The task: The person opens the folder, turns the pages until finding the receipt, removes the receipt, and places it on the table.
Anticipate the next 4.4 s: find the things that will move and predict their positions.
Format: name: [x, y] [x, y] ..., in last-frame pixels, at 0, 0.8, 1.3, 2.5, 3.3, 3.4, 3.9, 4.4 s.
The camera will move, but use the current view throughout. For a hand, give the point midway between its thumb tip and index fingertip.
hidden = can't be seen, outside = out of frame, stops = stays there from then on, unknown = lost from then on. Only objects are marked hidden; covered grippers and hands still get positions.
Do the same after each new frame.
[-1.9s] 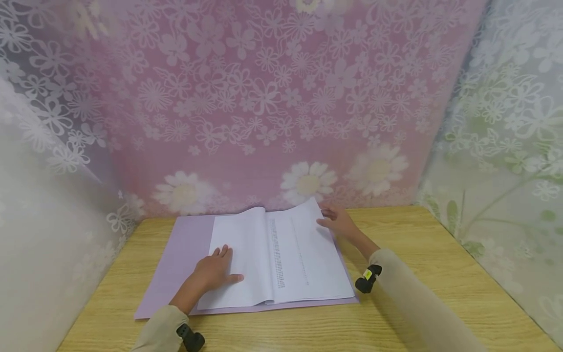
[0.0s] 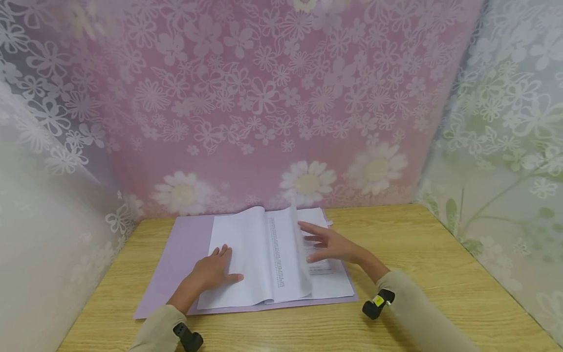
white page with printed table: [291, 250] [287, 246] [274, 242] [248, 240] [243, 250] [242, 251] [240, 255] [239, 256]
right hand: [308, 239] [301, 245] [294, 247] [282, 260] [278, 267] [278, 268] [278, 265] [287, 251]

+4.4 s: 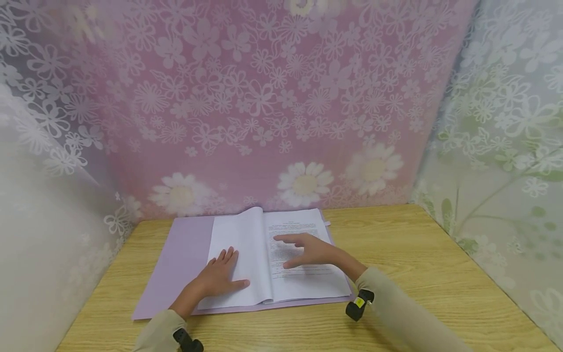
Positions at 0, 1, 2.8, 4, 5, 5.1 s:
right hand: [285, 251] [320, 230] [323, 237] [325, 237] [323, 228] [324, 225]

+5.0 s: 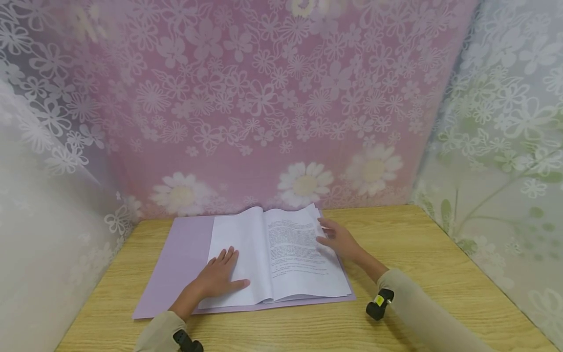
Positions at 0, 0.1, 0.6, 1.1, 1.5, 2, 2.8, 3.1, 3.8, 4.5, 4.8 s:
white page with text paragraphs: [303, 251] [302, 250] [300, 246] [297, 242] [289, 241] [276, 246] [260, 239] [251, 239] [245, 250] [241, 255] [240, 256]
right hand: [323, 228] [324, 225] [324, 222] [316, 231] [301, 243] [290, 242] [284, 253] [282, 257] [281, 263] stops

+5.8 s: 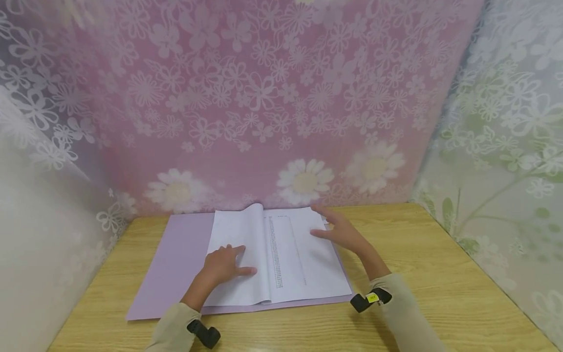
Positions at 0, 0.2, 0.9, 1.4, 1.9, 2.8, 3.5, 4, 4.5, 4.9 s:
right hand: [316, 218] [320, 217] [327, 223] [325, 228] [325, 222] [322, 220] [320, 203] stops

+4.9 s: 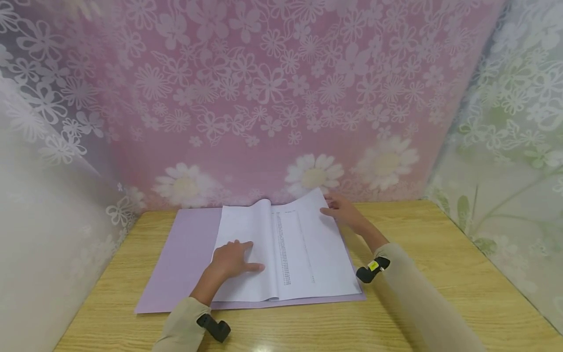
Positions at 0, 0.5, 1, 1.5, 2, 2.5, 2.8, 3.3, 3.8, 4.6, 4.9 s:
white page with narrow table: [310, 245] [309, 245] [300, 246] [287, 243] [272, 244] [262, 247] [252, 247] [246, 250] stops
left hand: [263, 254] [263, 255] [263, 255] [261, 251] [255, 233] [261, 231] [260, 233] [268, 242] [266, 248] stops
right hand: [327, 203] [327, 220] [314, 233] [303, 242] [297, 250] [290, 256] [286, 259] [283, 266] [284, 259] [328, 207] [330, 209]

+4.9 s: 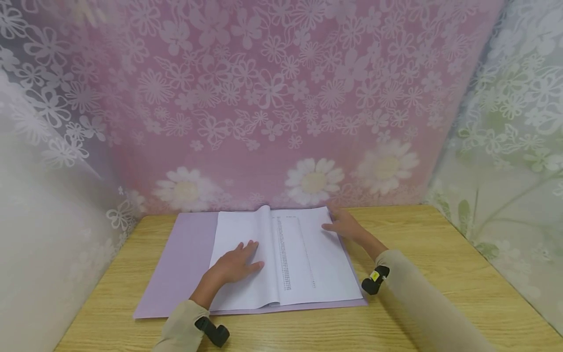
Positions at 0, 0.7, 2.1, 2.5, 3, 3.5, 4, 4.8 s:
white page with narrow table: [312, 255] [312, 255] [311, 252] [307, 253] [301, 248] [293, 252] [285, 254] [272, 256]
right hand: [330, 213] [331, 214] [331, 219] [324, 227] [312, 237] [304, 246] [296, 248] [285, 245]

